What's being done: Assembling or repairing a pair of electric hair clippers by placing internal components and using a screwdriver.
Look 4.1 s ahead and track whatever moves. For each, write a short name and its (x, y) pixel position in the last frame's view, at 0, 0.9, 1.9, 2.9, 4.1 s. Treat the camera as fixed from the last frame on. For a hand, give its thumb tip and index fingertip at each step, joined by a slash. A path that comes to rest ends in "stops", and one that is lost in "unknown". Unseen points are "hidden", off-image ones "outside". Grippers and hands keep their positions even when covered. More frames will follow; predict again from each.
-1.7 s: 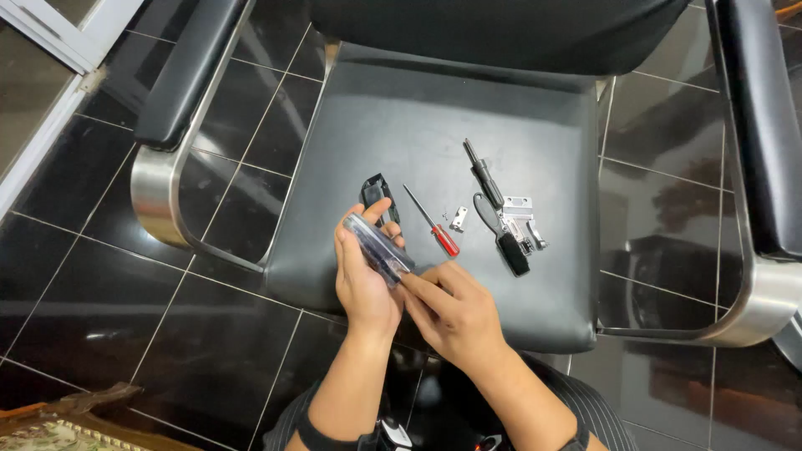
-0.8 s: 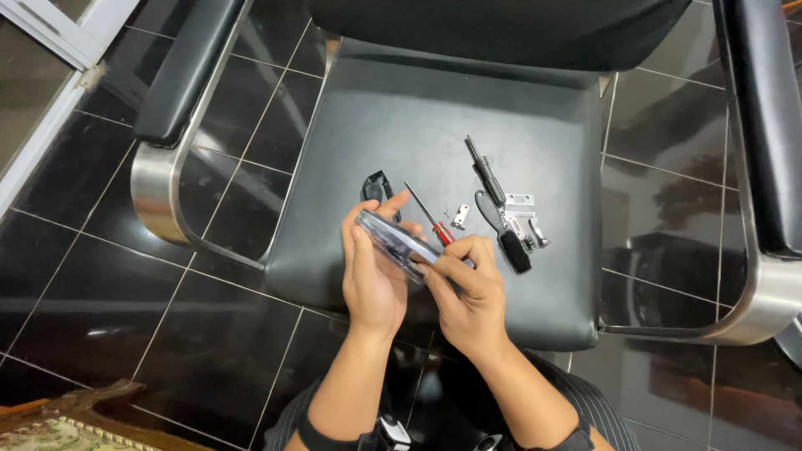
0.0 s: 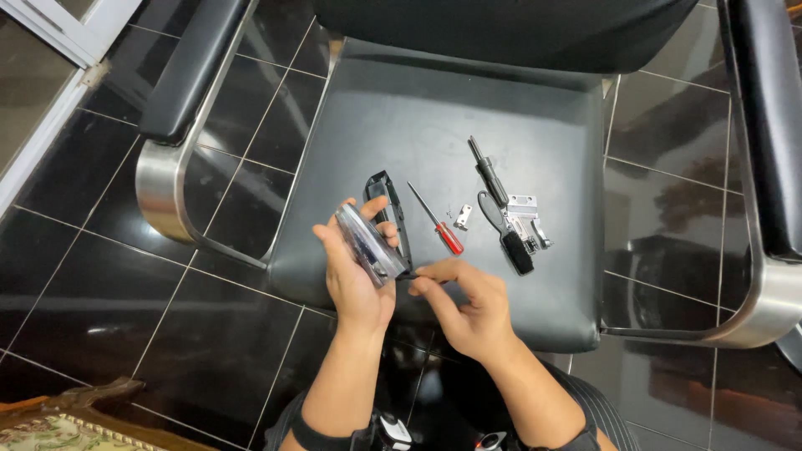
small black cleaning brush: (409, 276) hidden (395, 297) (405, 280) (404, 283)
left hand: (314, 229)/(354, 199) (331, 231)/(367, 211) (325, 219)/(359, 205) (309, 223)/(350, 213) (317, 224)/(361, 204)
right hand: (423, 280)/(425, 273) (414, 279)/(417, 277) (399, 302)/(407, 291) (411, 289)/(421, 284) (413, 289)/(414, 279)

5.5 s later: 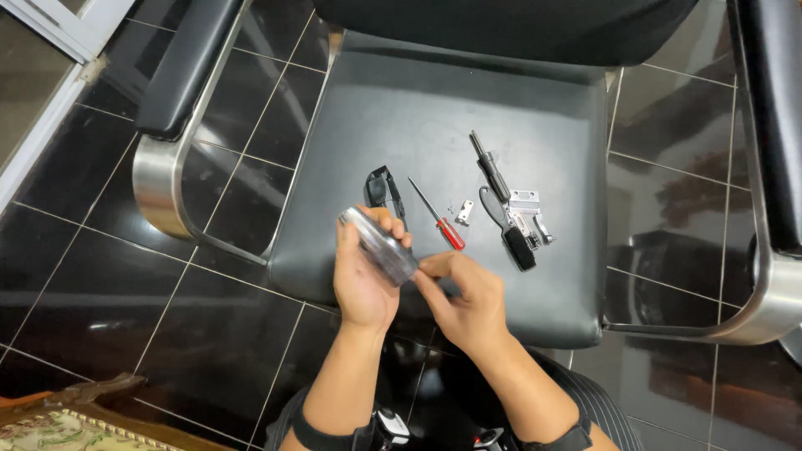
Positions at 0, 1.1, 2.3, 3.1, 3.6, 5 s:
translucent gray clipper housing: (380, 246) (392, 232) (408, 242) (425, 252) (409, 242) (375, 232)
small black cleaning brush: hidden (436, 260) (442, 260) (469, 271) hidden (432, 251)
left hand: (345, 223)/(369, 216) (351, 216)/(391, 217) (390, 227)/(394, 217) (410, 244)/(410, 220) (394, 237)/(392, 212) (343, 219)/(363, 195)
right hand: (417, 273)/(429, 270) (446, 268)/(453, 257) (441, 261)/(444, 248) (452, 263)/(467, 276) (449, 259)/(461, 264) (457, 249)/(453, 248)

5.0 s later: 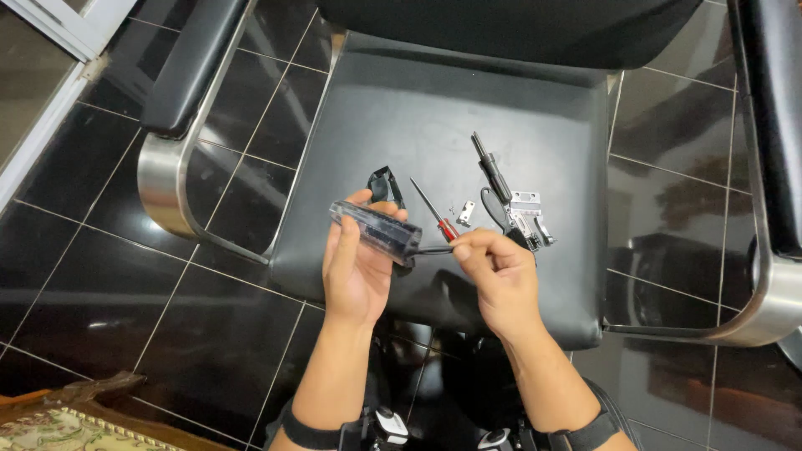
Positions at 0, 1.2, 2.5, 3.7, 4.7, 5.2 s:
translucent gray clipper housing: (377, 231) (441, 263) (438, 259) (447, 267) stops
small black cleaning brush: (434, 251) (472, 246) (460, 273) (479, 265) (487, 269) (488, 267)
left hand: (345, 217)/(365, 194) (458, 270)/(458, 240) (441, 271)/(449, 241) (455, 277)/(465, 242) (451, 280)/(469, 236) (458, 281)/(471, 238)
right hand: (459, 249)/(454, 247) (490, 242)/(485, 234) (489, 258)/(479, 257) (508, 248)/(498, 248) (519, 257)/(507, 253) (520, 252)/(507, 250)

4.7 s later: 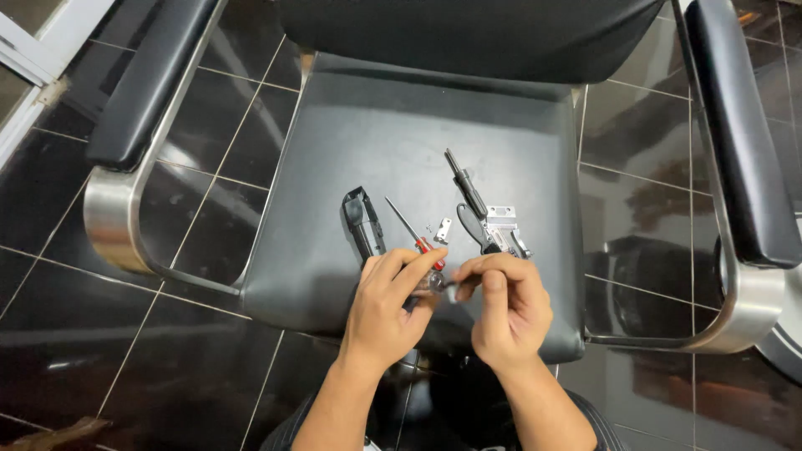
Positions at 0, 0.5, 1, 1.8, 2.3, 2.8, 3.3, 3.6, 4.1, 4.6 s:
right hand: (492, 272)/(481, 267) (493, 266)/(481, 264) (492, 273)/(478, 271) (495, 266)/(484, 261) (490, 267)/(480, 265) (494, 272)/(481, 268) (483, 272)/(466, 261) (486, 268)/(467, 260) (489, 266)/(470, 258) (497, 264)/(477, 256)

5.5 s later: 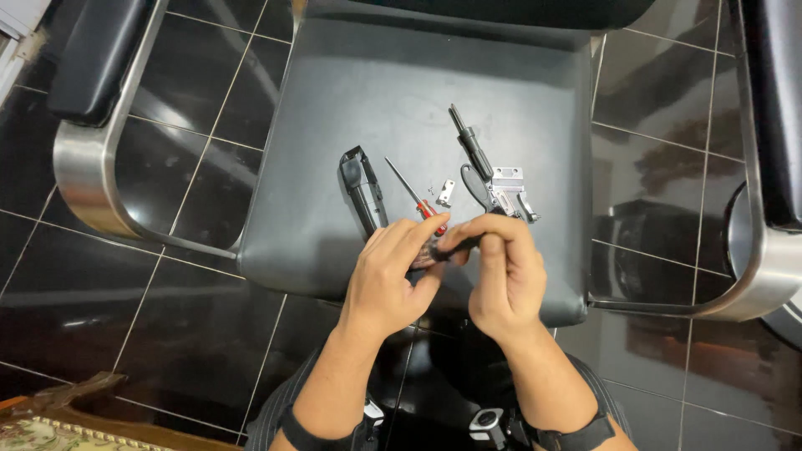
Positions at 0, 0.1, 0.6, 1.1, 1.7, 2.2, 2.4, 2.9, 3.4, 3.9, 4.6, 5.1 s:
translucent gray clipper housing: (424, 254) (425, 253) (425, 255) (424, 255) (419, 261) (422, 261) (420, 261) (421, 261) (422, 261) (418, 263) (418, 252) (372, 230)
small black cleaning brush: (462, 246) (466, 254) (464, 248) (485, 246) (466, 256) (469, 257) (463, 259) (467, 261) (468, 252) (488, 252) (466, 258) (446, 247)
left hand: (435, 267)/(444, 215) (432, 267)/(444, 214) (438, 268)/(446, 216) (443, 260)/(437, 233) (436, 266)/(431, 239) (438, 268)/(433, 242) (437, 271)/(432, 242) (438, 267)/(432, 241) (438, 267)/(434, 241) (444, 259)/(428, 246) (434, 263)/(432, 233) (336, 206)/(365, 199)
right hand: (490, 234)/(469, 229) (491, 239)/(469, 234) (491, 234)/(471, 228) (519, 236)/(502, 226) (490, 255)/(475, 241) (492, 253)/(480, 240) (488, 259)/(473, 243) (490, 255)/(474, 244) (493, 245)/(478, 234) (525, 246)/(508, 234) (493, 249)/(475, 239) (479, 243)/(470, 237)

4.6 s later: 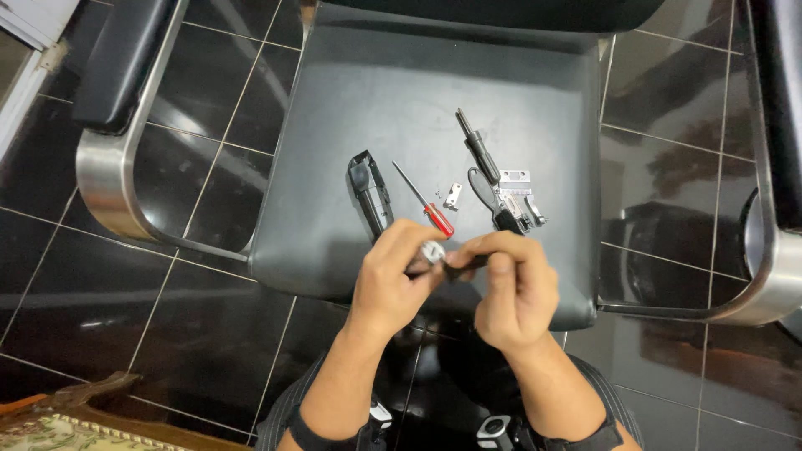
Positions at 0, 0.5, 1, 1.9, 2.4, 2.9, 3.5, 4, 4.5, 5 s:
translucent gray clipper housing: (425, 257) (380, 234) (378, 231) (365, 241) (370, 239) stops
small black cleaning brush: (472, 263) (453, 252) (429, 262) (418, 256) (422, 248) (429, 247) (433, 241) (436, 249) (433, 252) (429, 248)
left hand: (441, 267)/(439, 238) (344, 211)/(373, 203) (343, 211)/(362, 197) (347, 219)/(340, 210) (356, 222)/(345, 209) (360, 225)/(351, 209) (358, 222)/(350, 210) (360, 221)/(353, 206) (358, 221)/(348, 199) (345, 216)/(346, 201)
right hand: (499, 254)/(482, 244) (486, 248)/(477, 242) (449, 252)/(439, 253) (439, 256)/(431, 252) (441, 242)/(432, 242) (451, 233)/(441, 235) (455, 230)/(447, 232) (456, 231)/(448, 235) (461, 227)/(453, 231) (449, 232)/(442, 234)

